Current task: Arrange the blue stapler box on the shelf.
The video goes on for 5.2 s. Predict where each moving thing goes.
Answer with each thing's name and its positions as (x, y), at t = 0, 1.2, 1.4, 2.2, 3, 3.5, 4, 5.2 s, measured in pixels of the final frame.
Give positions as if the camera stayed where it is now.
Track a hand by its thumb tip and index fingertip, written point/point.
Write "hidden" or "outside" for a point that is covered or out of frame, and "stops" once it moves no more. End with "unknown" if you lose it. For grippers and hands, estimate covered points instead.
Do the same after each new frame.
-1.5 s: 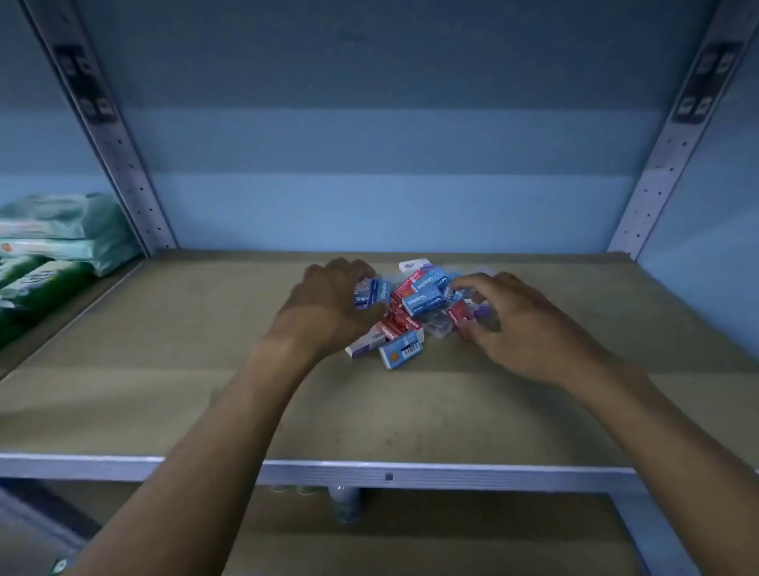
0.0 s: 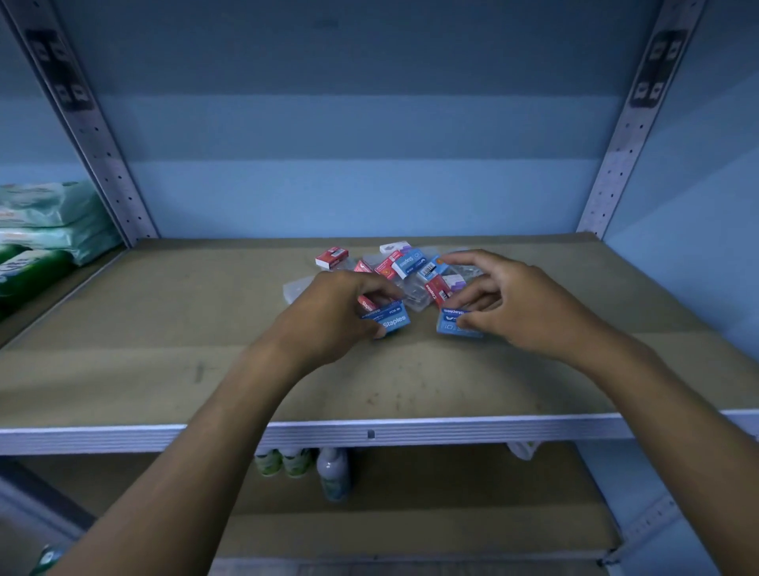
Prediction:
blue staples box: (389, 317) (417, 343) (447, 343) (560, 370) (567, 377) stops
blue staples box: (459, 323) (471, 345) (497, 347) (649, 372) (667, 376) stops
red staples box: (381, 291) (381, 291) (381, 291) (381, 291) (381, 291) (381, 291) hidden (394, 283)
left hand: (380, 329)/(404, 296) (422, 339)/(430, 326) (451, 342)/(460, 329) (581, 366)/(588, 352) (608, 372)/(597, 352) (493, 334)/(488, 329) (391, 322)/(391, 317) (408, 291)/(397, 265)
right hand: (459, 322)/(438, 261) (477, 340)/(457, 330) (502, 344)/(482, 332) (639, 365)/(617, 354) (634, 346)/(625, 335) (537, 314)/(524, 308) (457, 311)/(443, 295) (444, 301)/(429, 275)

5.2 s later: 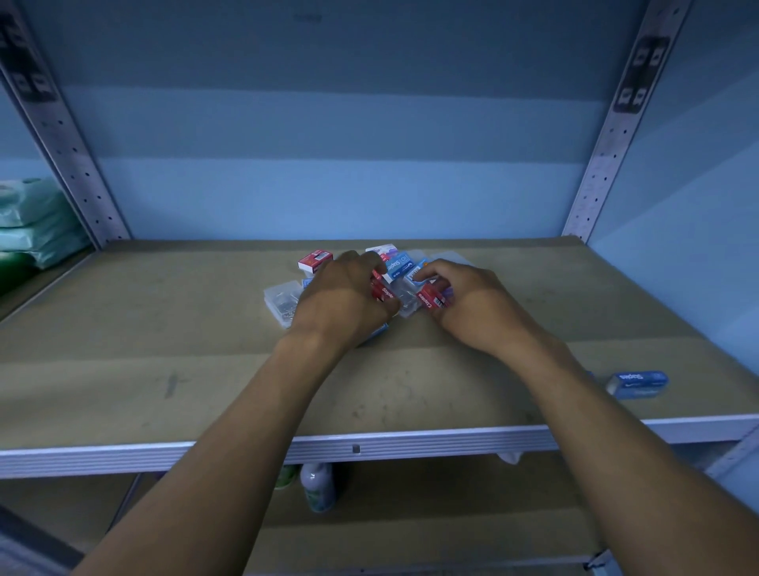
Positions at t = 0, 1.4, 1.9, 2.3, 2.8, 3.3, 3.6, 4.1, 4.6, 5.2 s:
red staples box: (381, 289) (396, 345) (412, 327) (392, 334) (371, 346) (419, 365) (437, 382) stops
red staples box: (432, 297) (457, 341) (456, 342) (457, 341) (456, 341) (482, 365) (497, 381) stops
left hand: (395, 298)/(383, 270) (400, 349)/(420, 318) (416, 332)/(411, 321) (386, 329)/(392, 317) (371, 340)/(383, 332) (422, 356)/(433, 349) (447, 376)/(458, 369) (462, 374)/(456, 365) (356, 334)/(351, 326) (354, 323)/(343, 308)
right hand: (431, 307)/(416, 280) (463, 336)/(444, 328) (468, 336)/(446, 331) (465, 337)/(445, 332) (461, 338)/(441, 333) (496, 358)/(470, 357) (507, 378)/(483, 373) (495, 363)/(475, 361) (459, 340)/(442, 340) (446, 310)/(421, 292)

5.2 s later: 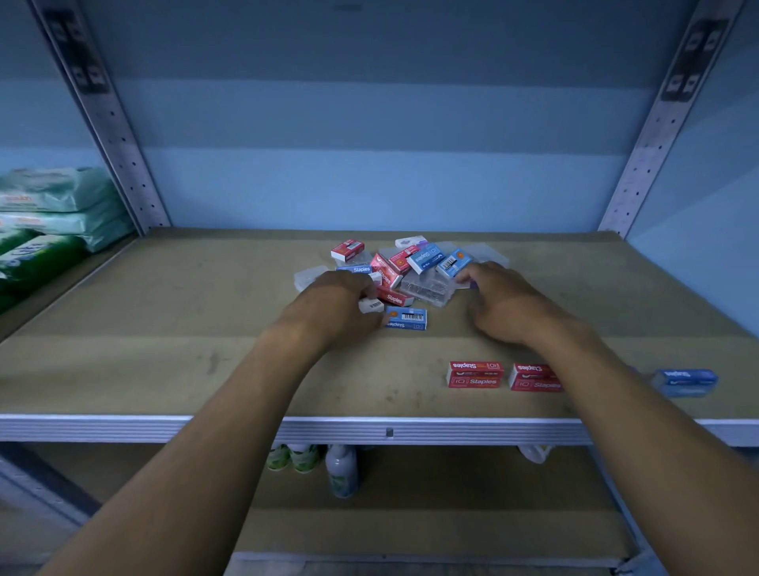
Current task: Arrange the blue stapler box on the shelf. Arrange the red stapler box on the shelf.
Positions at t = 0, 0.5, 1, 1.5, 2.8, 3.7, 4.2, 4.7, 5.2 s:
purple and white staples box: (370, 305) (371, 309) (378, 323) (396, 328) (400, 336) (347, 352) (332, 370) stops
purple and white staples box: (475, 289) (475, 295) (483, 313) (477, 326) (464, 331) (412, 349) (397, 368) stops
left hand: (387, 310)/(375, 296) (381, 318)/(373, 301) (381, 329)/(381, 318) (398, 325)/(400, 320) (401, 334)/(410, 322) (352, 352)/(359, 340) (342, 370)/(349, 356) (363, 344)/(351, 342) (347, 305)/(344, 286)
right hand: (478, 302)/(453, 283) (478, 303)/(457, 290) (473, 318)/(457, 305) (499, 323)/(457, 316) (466, 329)/(450, 321) (408, 350)/(395, 334) (394, 368)/(378, 355) (404, 322)/(404, 323) (429, 309)/(416, 290)

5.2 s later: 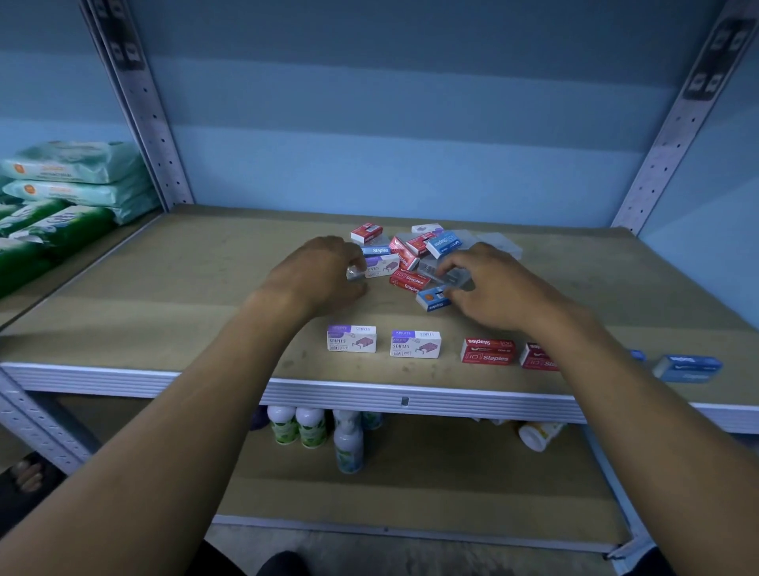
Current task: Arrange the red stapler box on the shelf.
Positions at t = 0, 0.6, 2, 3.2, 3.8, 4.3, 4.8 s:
transparent paper clip box: (343, 258) (350, 259) (364, 301) (310, 293) (198, 311) (186, 324) (189, 320)
transparent paper clip box: (446, 272) (435, 266) (467, 308) (389, 303) (266, 314) (253, 329) (252, 316)
left hand: (366, 282)/(363, 265) (363, 277)/(360, 258) (399, 273)/(375, 280) (303, 285)/(327, 266) (190, 309)/(220, 283) (182, 320)/(213, 295) (205, 301)/(217, 274)
right hand: (445, 290)/(432, 272) (440, 274)/(424, 256) (487, 280)/(457, 288) (390, 295)/(377, 275) (270, 308)/(259, 287) (254, 323)/(246, 302) (272, 285)/(275, 288)

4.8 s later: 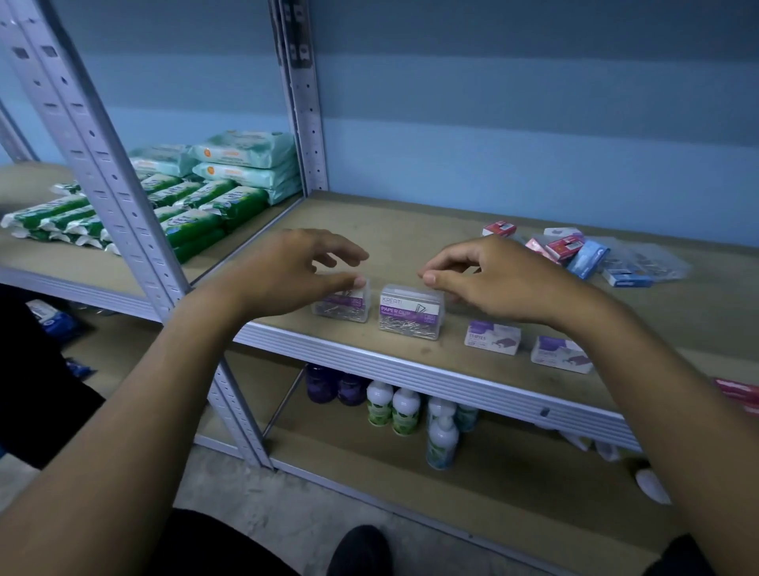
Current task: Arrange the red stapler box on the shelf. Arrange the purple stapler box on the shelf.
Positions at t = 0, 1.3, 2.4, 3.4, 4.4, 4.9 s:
blue staples box: hidden (517, 251) (510, 252) (524, 289) (527, 303) (529, 305)
left hand: (363, 280)/(370, 257) (539, 259)/(530, 237) (515, 258)/(526, 247) (530, 293)/(536, 282) (534, 315)/(541, 287) (532, 319)/(545, 295)
right hand: (423, 273)/(420, 276) (611, 312)/(583, 297) (589, 308)/(578, 298) (603, 300)/(589, 309) (592, 309)/(577, 299) (598, 311)/(579, 299)

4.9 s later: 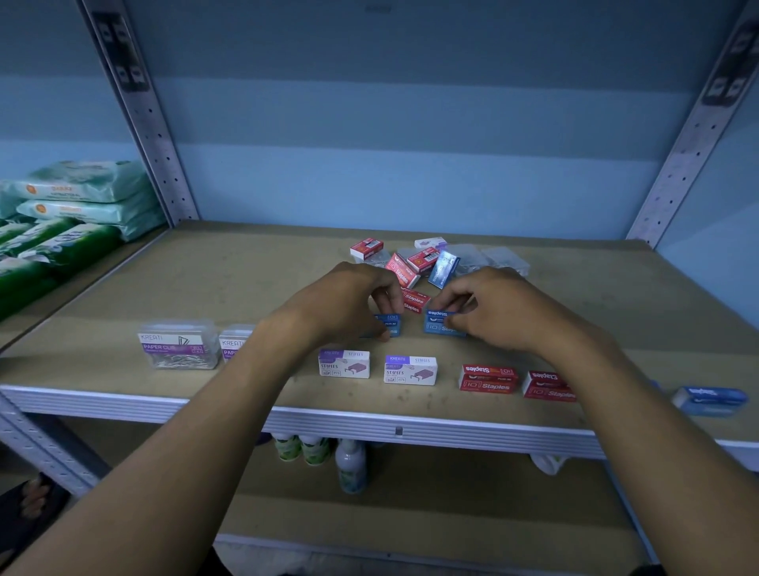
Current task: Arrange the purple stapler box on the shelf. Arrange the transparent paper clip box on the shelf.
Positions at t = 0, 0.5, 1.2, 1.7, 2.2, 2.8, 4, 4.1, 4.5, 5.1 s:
blue staples box: (387, 323) (440, 321) (561, 331) (607, 349) (622, 361) (615, 355) stops
blue staples box: (444, 322) (473, 324) (601, 338) (665, 356) (677, 367) (669, 364) stops
red staples box: (414, 299) (414, 299) (414, 299) (414, 299) (414, 299) hidden (408, 299) (409, 299) (420, 302) (448, 312)
red staples box: (402, 270) (402, 270) (402, 270) (402, 270) (402, 270) (402, 270) (398, 265) (398, 264) (406, 266) (420, 262)
left hand: (390, 336)/(398, 312) (437, 329)/(448, 310) (556, 337)/(568, 317) (607, 355)/(619, 336) (628, 366)/(632, 346) (518, 300)/(515, 307) (414, 277)/(391, 258) (415, 276)/(391, 258) (416, 280)/(394, 258) (443, 275)/(407, 256)
right hand: (449, 320)/(432, 310) (477, 321)/(459, 311) (605, 336)/(587, 328) (671, 351)/(648, 340) (676, 355)/(657, 351) (580, 309)/(559, 313) (411, 308)/(419, 301) (415, 306)/(420, 301) (429, 304)/(432, 300) (464, 319)/(464, 303)

